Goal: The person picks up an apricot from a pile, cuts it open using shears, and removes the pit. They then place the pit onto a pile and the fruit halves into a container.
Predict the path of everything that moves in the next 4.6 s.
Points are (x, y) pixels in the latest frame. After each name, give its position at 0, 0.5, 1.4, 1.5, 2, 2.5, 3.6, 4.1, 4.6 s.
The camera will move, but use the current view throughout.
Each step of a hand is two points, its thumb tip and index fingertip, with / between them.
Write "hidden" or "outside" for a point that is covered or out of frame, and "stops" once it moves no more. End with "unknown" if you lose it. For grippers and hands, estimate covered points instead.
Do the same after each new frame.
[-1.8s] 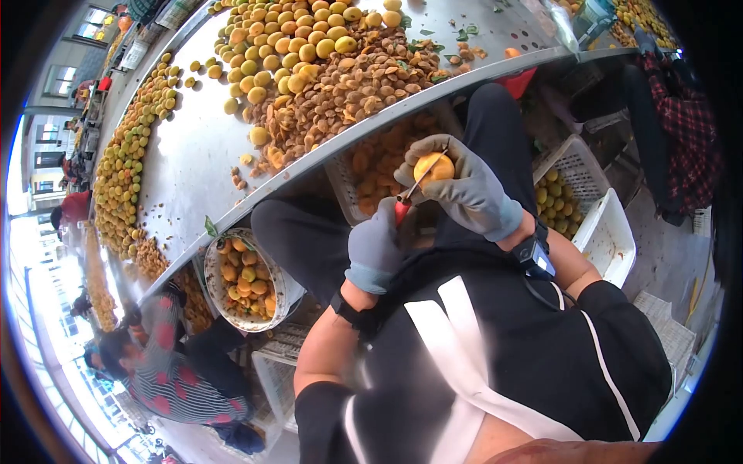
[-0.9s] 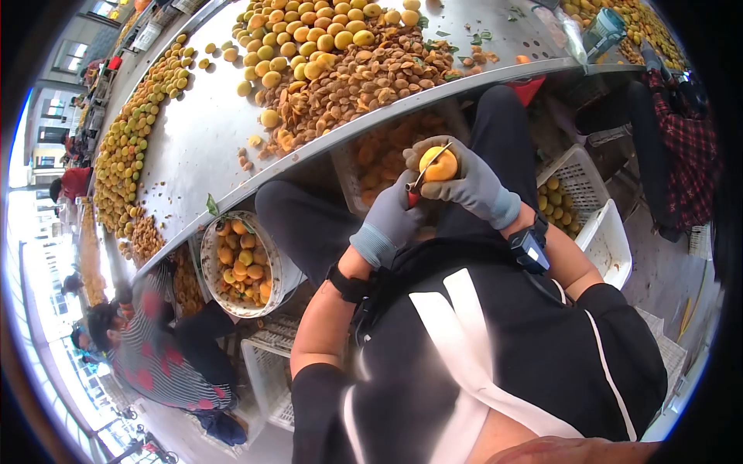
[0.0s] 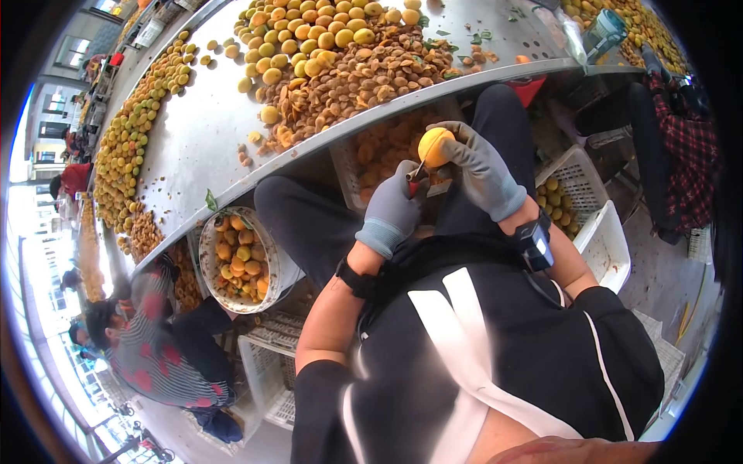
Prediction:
red-handled curved knife: (416, 177) (415, 176) (383, 187) (394, 182) (384, 167) (375, 157) (367, 149) (342, 150) (351, 151)
orange apricot: (437, 147) (436, 149) (430, 158) (422, 172) (417, 167) (412, 156) (436, 155) hidden hidden
left hand: (426, 184)/(417, 174) (422, 186)/(413, 174) (411, 198)/(404, 173) (422, 202)/(407, 161) (420, 183)/(407, 148) (406, 169)/(403, 143) (387, 150)/(378, 146) (360, 147)/(362, 142) (369, 148)/(365, 143)
right hand: (446, 145)/(431, 128) (447, 140)/(426, 137) (437, 156)/(421, 142) (426, 167)/(409, 157) (419, 178)/(403, 152) (407, 158)/(401, 152) (432, 139)/(431, 137) (433, 135)/(435, 130) (399, 124)/(402, 121)

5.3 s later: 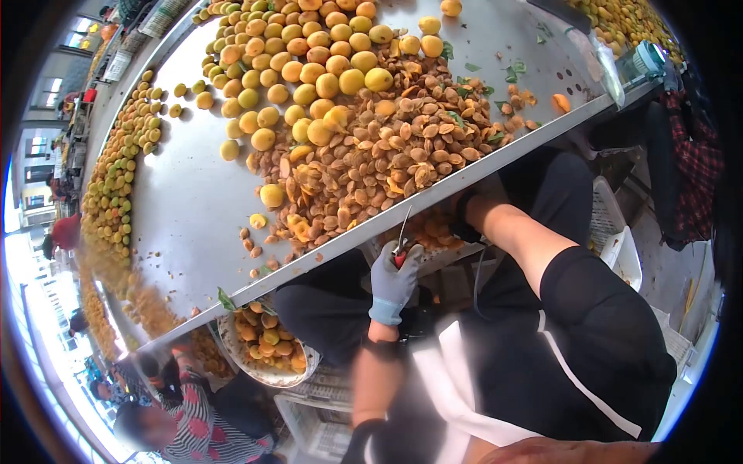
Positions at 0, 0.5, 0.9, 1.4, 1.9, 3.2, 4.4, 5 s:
red-handled curved knife: (401, 248) (389, 248) (398, 246) (399, 252) (418, 255) (431, 251) (441, 308) (444, 316)
yellow-green apricot: (378, 79) (378, 79) (378, 79) (386, 73) (558, 166) hidden hidden hidden
apricot with a leaf: (432, 45) (432, 45) (432, 45) (432, 45) (432, 45) hidden (485, 292) (492, 305)
left hand: (419, 249)/(408, 246) (413, 245)/(408, 235) (419, 249)/(414, 235) (421, 252)/(417, 238) (436, 259)/(432, 244) (446, 258)/(435, 260) (462, 311)/(455, 302) (462, 316)/(455, 309)
right hand: (425, 195)/(427, 178) (451, 237)/(443, 233) (398, 88)/(380, 74) (402, 68)/(388, 63) (582, 151)/(555, 149) (399, 60)/(410, 52) (478, 321)/(467, 281) (483, 333)/(476, 299)

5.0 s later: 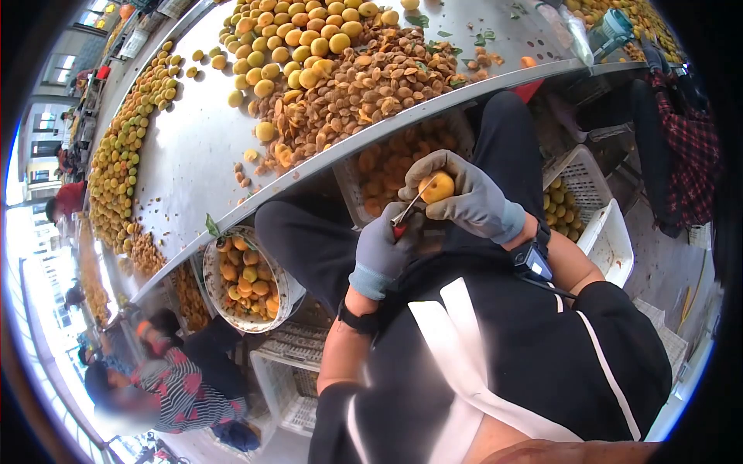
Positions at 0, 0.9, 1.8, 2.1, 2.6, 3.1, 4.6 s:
red-handled curved knife: (401, 220) (409, 213) (412, 202) (409, 200) (405, 198) (409, 199) (414, 202)
apricot with a leaf: (437, 188) (436, 189) (435, 173) (427, 175) (426, 178) (424, 189) (425, 187)
left hand: (418, 221)/(412, 215) (419, 217)/(411, 199) (421, 211)/(415, 201) (417, 208)/(408, 198) (404, 206)/(398, 195) (405, 204)/(400, 190) (427, 212)/(421, 192)
right hand: (429, 214)/(418, 175) (423, 212)/(415, 168) (442, 178)/(421, 147) (439, 170)/(424, 152) (429, 173)/(418, 163) (429, 193)/(416, 172) (437, 194)/(413, 172)

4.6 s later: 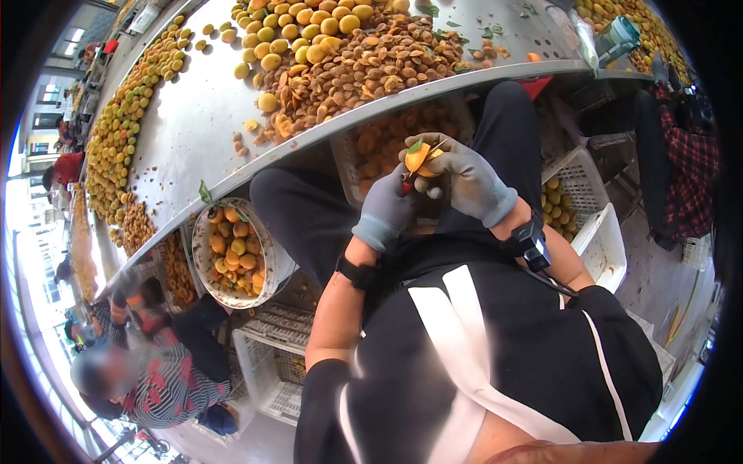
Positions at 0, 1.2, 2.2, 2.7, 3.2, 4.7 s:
red-handled curved knife: (410, 177) (389, 168) (324, 155) (308, 158) (321, 158) (345, 150)
apricot with a leaf: (423, 159) (437, 157) hidden hidden hidden hidden
left hand: (422, 189)/(418, 168) (407, 175)/(406, 174) (350, 154)/(355, 150) (331, 146)/(338, 148) (347, 151)/(348, 148) (369, 151)/(372, 155)
right hand: (434, 164)/(412, 143) (444, 149)/(435, 142) (432, 139)/(427, 139) (378, 127)/(380, 122) (377, 121)/(377, 117) (540, 70)/(536, 62)

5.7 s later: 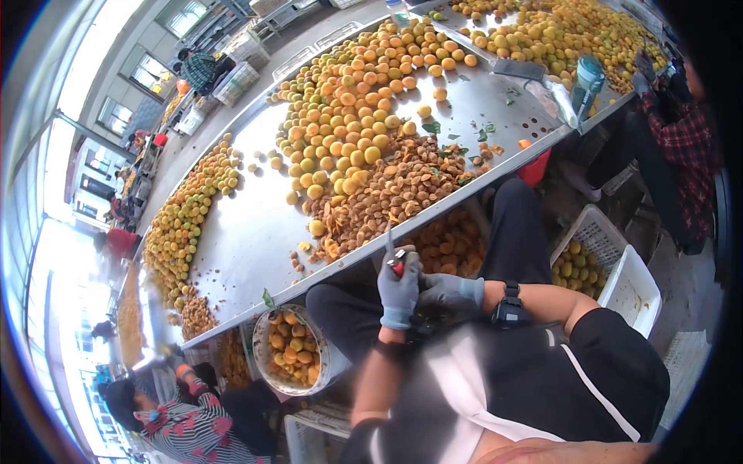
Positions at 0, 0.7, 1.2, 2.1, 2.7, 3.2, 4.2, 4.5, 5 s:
red-handled curved knife: (394, 258) (453, 219) (449, 221) (445, 221) (433, 224) (430, 224) (426, 224) (429, 220) (403, 261)
left hand: (415, 256)/(413, 248) (339, 261)/(303, 242) (326, 259)/(290, 245) (313, 265)/(308, 271) (329, 257)/(301, 244) (307, 264)/(303, 267) (343, 258)/(311, 243) (435, 274)/(415, 243) (436, 270)/(445, 264)
right hand: (415, 304)/(401, 298) (437, 251)/(428, 255) (435, 255)/(429, 258) (432, 259)/(428, 259) (432, 261)/(428, 260) unknown

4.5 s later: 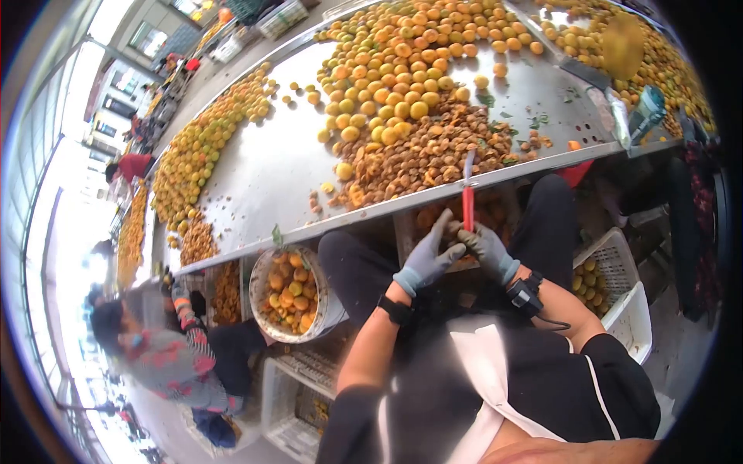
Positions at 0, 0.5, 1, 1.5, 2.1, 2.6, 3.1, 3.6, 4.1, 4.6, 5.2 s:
red-handled curved knife: (468, 191) (430, 226) (420, 225) (387, 219) (376, 217) (386, 213) (400, 215) (408, 215) (406, 211) (426, 227) (461, 245)
golden yellow apricot: hidden hidden hidden hidden hidden hidden hidden hidden (422, 110) (465, 214) (484, 239)
left hand: (462, 249)/(449, 211) (462, 245)/(471, 241) (454, 236)/(461, 233) (419, 219)/(430, 214) (407, 213)/(420, 210) (413, 212)/(426, 210) (423, 216)/(435, 215) (433, 222)/(443, 220) (432, 220)/(442, 218) (443, 241)/(446, 238) (464, 260)/(448, 233)
right hand: (459, 232)/(453, 231) (442, 266)/(437, 264) (440, 268)/(436, 261) (448, 174)/(447, 171) (412, 135)/(412, 132) (390, 136)/(380, 125) (401, 113)/(400, 103) (402, 108)/(391, 104) (422, 102)/(414, 105) (468, 209)/(455, 196) (467, 244)/(468, 231)

